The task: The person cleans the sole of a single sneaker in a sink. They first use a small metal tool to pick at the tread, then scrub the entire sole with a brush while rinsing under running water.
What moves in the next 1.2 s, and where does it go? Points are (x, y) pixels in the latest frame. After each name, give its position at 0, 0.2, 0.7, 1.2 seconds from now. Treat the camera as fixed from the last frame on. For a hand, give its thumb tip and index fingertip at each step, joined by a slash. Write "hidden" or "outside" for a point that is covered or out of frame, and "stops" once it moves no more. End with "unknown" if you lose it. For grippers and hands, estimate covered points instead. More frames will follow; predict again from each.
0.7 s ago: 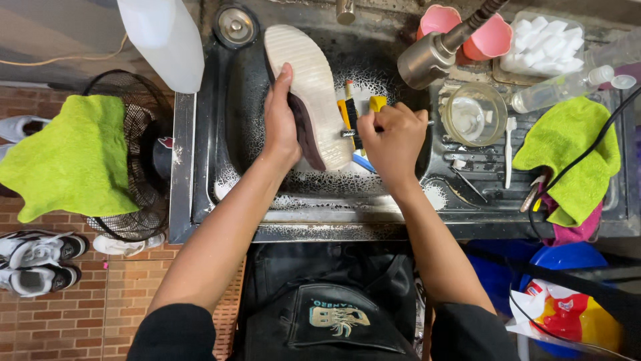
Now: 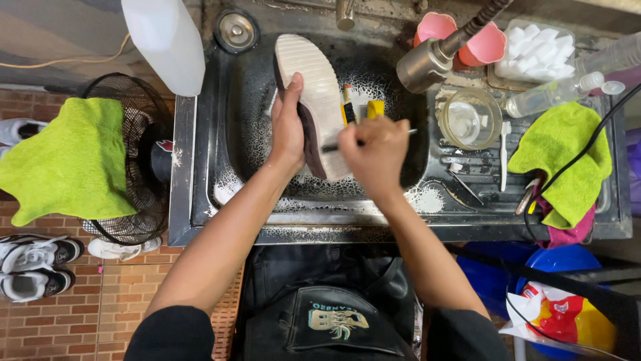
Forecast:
sneaker with cream sole: (314, 106) (314, 104) (330, 117) (317, 98)
small metal pick tool: (367, 140) (383, 124) (373, 121) hidden
left hand: (300, 82)/(305, 82) (294, 80)/(301, 82) (327, 87)/(330, 88) (288, 74)/(313, 69)
right hand: (354, 131)/(352, 162) (377, 116)/(378, 144) (357, 118)/(367, 137) (432, 132)/(445, 164)

